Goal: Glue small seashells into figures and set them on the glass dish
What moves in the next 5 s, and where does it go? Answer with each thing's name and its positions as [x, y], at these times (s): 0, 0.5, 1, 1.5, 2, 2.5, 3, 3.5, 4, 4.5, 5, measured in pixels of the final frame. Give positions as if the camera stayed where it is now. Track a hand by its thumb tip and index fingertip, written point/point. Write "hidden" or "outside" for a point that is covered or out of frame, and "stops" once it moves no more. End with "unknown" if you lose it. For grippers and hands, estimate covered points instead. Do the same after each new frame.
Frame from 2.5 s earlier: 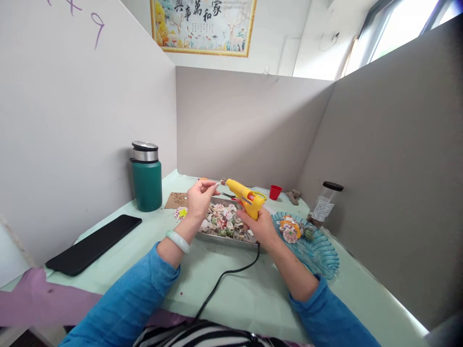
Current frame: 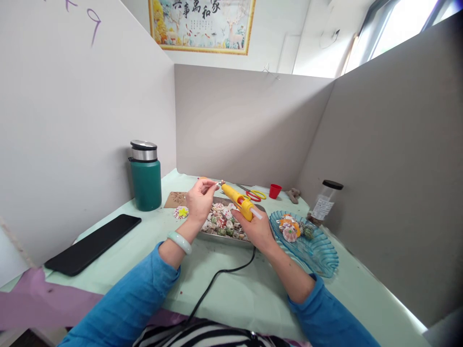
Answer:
yellow hot glue gun: [238, 200] [238, 201] [230, 215] [231, 222] stops
small seashell figure: [219, 183] [219, 183] [219, 182] [227, 188] [230, 191] [237, 196] [237, 197] stops
left hand: [218, 185]/[215, 184] [216, 184]/[213, 183] [216, 183]/[211, 183] [224, 188]/[219, 188] [226, 192]/[222, 191] [231, 197]/[229, 197] [232, 198]/[230, 197] [232, 198]/[233, 198] [232, 199]/[234, 199] stops
right hand: [234, 211]/[236, 208] [234, 212]/[236, 207] [228, 223]/[230, 213] [248, 228]/[243, 227] [247, 209]/[248, 209] [251, 199]/[249, 198] [252, 197]/[252, 197] [245, 201]/[247, 198] [245, 203]/[243, 201] [243, 203]/[240, 202] [241, 202]/[239, 202]

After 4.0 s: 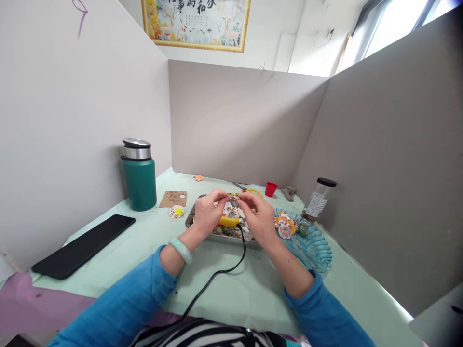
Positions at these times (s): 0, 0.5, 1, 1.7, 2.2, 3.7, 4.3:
left hand: [228, 198]/[230, 198] [230, 200]/[232, 200] [228, 200]/[231, 200] [228, 193]/[221, 193] [230, 196]/[223, 195] [235, 204]/[236, 198] [235, 201]/[233, 198]

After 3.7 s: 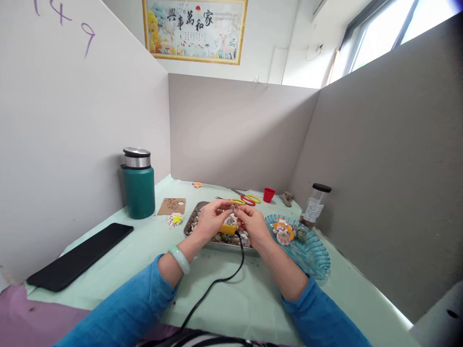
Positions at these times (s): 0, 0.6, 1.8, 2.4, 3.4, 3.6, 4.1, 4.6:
right hand: [233, 209]/[235, 213] [238, 209]/[237, 203] [238, 210]/[235, 207] [239, 208]/[238, 207] [238, 208]/[236, 209] [240, 208]/[237, 209] [243, 208]/[237, 207] [238, 211]/[235, 204]

